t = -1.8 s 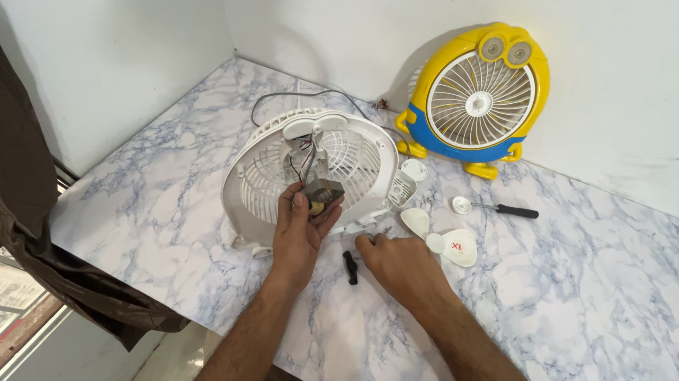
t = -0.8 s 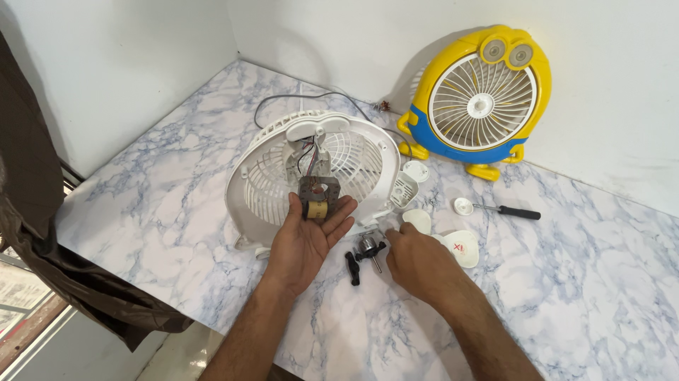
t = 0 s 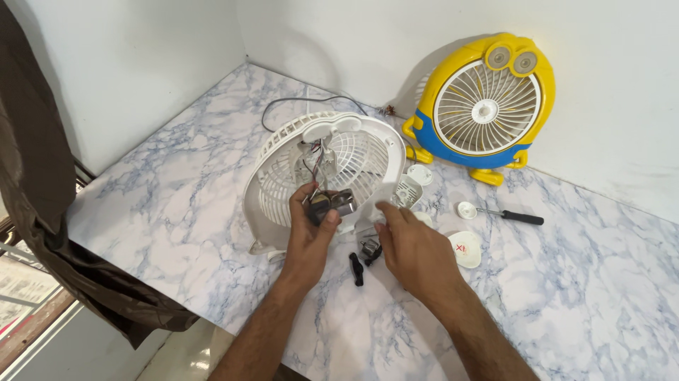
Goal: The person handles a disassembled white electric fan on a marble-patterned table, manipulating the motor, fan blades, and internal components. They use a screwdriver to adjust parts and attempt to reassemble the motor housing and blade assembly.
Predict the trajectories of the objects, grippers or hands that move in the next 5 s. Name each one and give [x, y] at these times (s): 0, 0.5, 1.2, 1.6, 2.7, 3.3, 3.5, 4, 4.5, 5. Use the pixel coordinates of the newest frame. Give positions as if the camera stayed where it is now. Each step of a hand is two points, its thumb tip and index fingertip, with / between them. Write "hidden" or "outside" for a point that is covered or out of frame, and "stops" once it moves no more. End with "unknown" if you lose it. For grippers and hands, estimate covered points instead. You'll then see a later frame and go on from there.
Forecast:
motor stator with yellow coil: [330, 205] [335, 208] [341, 191] [342, 190] [347, 191] [335, 191] [333, 192] [319, 198] [330, 190] [321, 194]
left hand: [335, 210]/[318, 183] [346, 224]/[326, 186] [337, 223]/[307, 182] [327, 211]/[312, 186] [340, 222]/[319, 189] [328, 213]/[315, 189] [326, 212]/[314, 188] [308, 212]/[299, 187] [316, 215]/[297, 188] [317, 214]/[300, 187]
right hand: [379, 226]/[381, 205] [347, 228]/[351, 180] [352, 217]/[350, 166] [355, 214]/[353, 164] [353, 213]/[360, 169] [355, 196]/[348, 170] [354, 198]/[348, 173] [342, 213]/[337, 189] [344, 199]/[339, 183] [333, 210]/[332, 185]

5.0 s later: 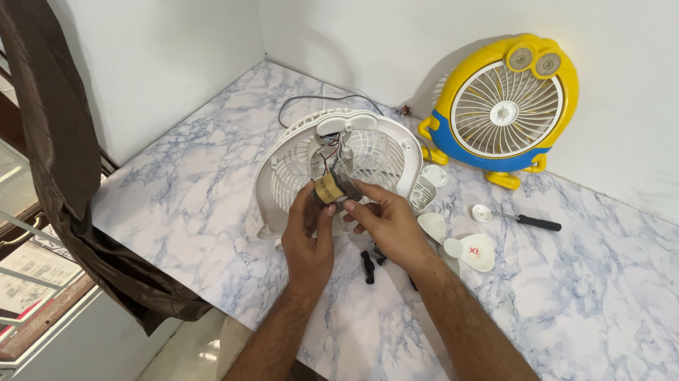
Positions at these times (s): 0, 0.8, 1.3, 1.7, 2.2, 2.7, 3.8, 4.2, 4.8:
motor stator with yellow coil: [334, 189] [348, 196] [344, 201] [344, 202] [345, 204] [338, 192] [335, 191] [332, 187] [333, 193]
left hand: [330, 209]/[313, 182] [339, 213]/[331, 193] [331, 216]/[325, 190] [330, 219]/[331, 194] [333, 217]/[330, 196] [326, 212]/[313, 192] [324, 210]/[311, 188] [318, 203]/[312, 186] [332, 212]/[316, 190]
right hand: [346, 206]/[346, 181] [361, 206]/[355, 180] [345, 221]/[353, 185] [343, 221]/[349, 186] [343, 222]/[350, 188] [350, 213]/[356, 172] [357, 212]/[353, 175] [353, 213]/[352, 177] [395, 207]/[401, 209]

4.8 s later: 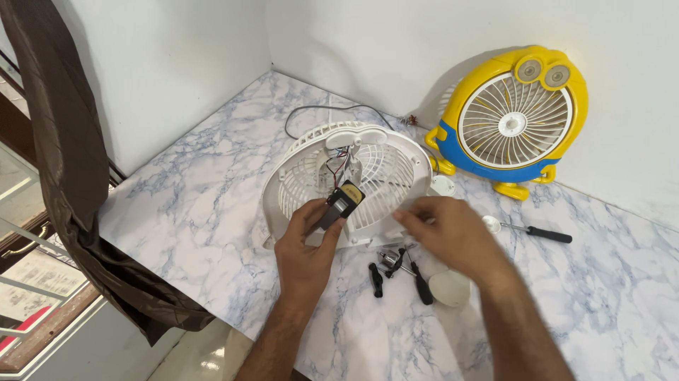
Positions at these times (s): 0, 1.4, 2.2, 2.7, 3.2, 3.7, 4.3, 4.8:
white fan housing with grille: [347, 185] [328, 172] [319, 197] [318, 199] [310, 194] [309, 194] [307, 193] [293, 186]
motor stator with yellow coil: [339, 205] [318, 152] [301, 174] [299, 183] [298, 186] [293, 187] [272, 164] [272, 164]
left hand: [338, 225]/[322, 203] [314, 165]/[304, 147] [294, 171]/[294, 156] [290, 177]/[290, 177] [285, 185]/[287, 173] [278, 196]/[277, 184] [318, 223]/[325, 195] [315, 237]/[311, 214]
right hand: [402, 219]/[407, 221] [388, 179]/[387, 181] [370, 183]/[377, 179] [370, 187]/[382, 179] [374, 191]/[376, 182] [374, 191]/[372, 186] [379, 198]/[373, 190] [362, 207]/[355, 195]

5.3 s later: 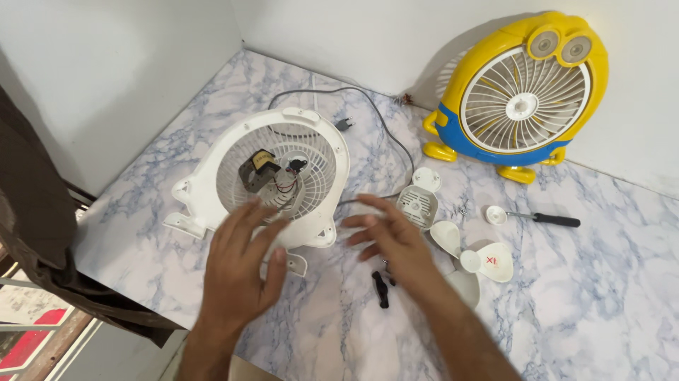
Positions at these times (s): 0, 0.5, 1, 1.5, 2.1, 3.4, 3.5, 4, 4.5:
metal rotor with shaft: hidden [396, 270] [396, 276] [407, 257] [422, 259] [436, 247] [436, 247] [433, 245] [430, 248]
black bearing bracket: [399, 276] [401, 276] [401, 279] [408, 263] [411, 258] [425, 244] [425, 244] [420, 243] [418, 245]
black bearing bracket: [381, 289] [381, 289] [366, 280] hidden hidden hidden hidden hidden hidden
left hand: [274, 247]/[280, 226] [385, 300]/[382, 263] [372, 296]/[371, 262] [385, 283]/[381, 262] [403, 261]/[405, 247] [416, 238]/[419, 233] [412, 238]/[416, 233] [416, 242]/[413, 236] [411, 237]/[410, 241]
right hand: [369, 219]/[358, 201] [406, 294]/[404, 258] [401, 293]/[403, 262] [406, 273]/[415, 245] [416, 277]/[429, 234] [425, 266]/[436, 216] [426, 267]/[441, 216] [423, 264]/[427, 227] [420, 265]/[424, 231]

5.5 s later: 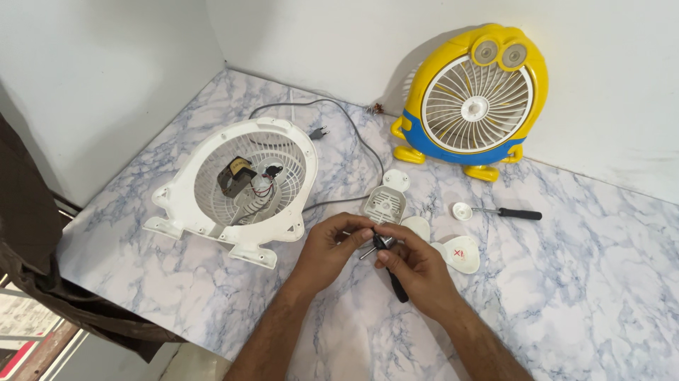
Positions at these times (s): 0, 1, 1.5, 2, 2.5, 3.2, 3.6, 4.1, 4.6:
metal rotor with shaft: [384, 241] [350, 224] [352, 220] [350, 221] [352, 223] [353, 230] [352, 229] [349, 239] [347, 246]
black bearing bracket: [379, 242] [352, 232] [353, 229] [354, 227] [355, 232] [357, 239] [353, 239] [358, 248] [359, 246]
long metal screw: hidden hidden [372, 238] [372, 236] [372, 235] [372, 244] [369, 244] [365, 249] hidden
left hand: [369, 232]/[374, 224] [332, 228]/[336, 218] [339, 233]/[341, 221] [339, 235]/[340, 224] [342, 241]/[342, 229] [343, 246]/[347, 240] [341, 244]/[339, 229] [348, 244]/[351, 229] [355, 253]/[354, 235]
right hand: [381, 255]/[375, 229] [372, 254]/[370, 250] [383, 241]/[377, 237] [381, 245]/[378, 235] [382, 247]/[381, 223] [377, 253]/[372, 229] [376, 253]/[371, 230] [370, 258]/[365, 237] [371, 256]/[362, 239]

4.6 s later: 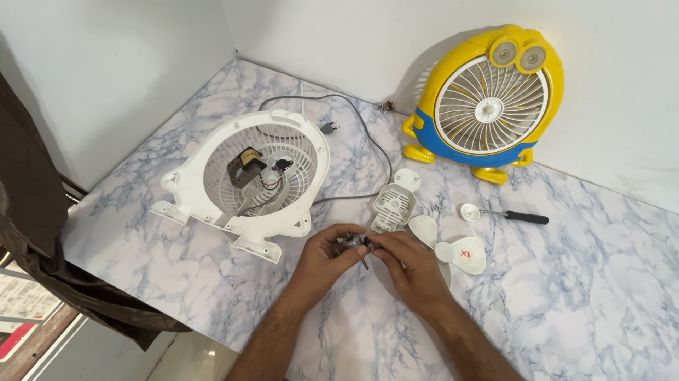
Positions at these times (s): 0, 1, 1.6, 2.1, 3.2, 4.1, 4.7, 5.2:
metal rotor with shaft: [355, 242] [359, 243] [363, 252] [365, 251] [346, 239] [353, 243] [336, 232] [319, 230]
black bearing bracket: [367, 243] [369, 246] [374, 252] [376, 252] [359, 236] [378, 226] [400, 213] [363, 243]
left hand: [363, 250]/[363, 232] [368, 254]/[365, 233] [370, 261]/[371, 240] [373, 261]/[375, 241] [357, 245]/[350, 215] [361, 247]/[356, 218] [349, 237]/[338, 216] [334, 233]/[321, 217]
right hand: [379, 254]/[371, 236] [382, 245]/[379, 231] [384, 240]/[384, 249] [385, 240]/[381, 248] [377, 250]/[375, 230] [389, 240]/[387, 224] [416, 222]/[401, 222] [374, 249]/[373, 240]

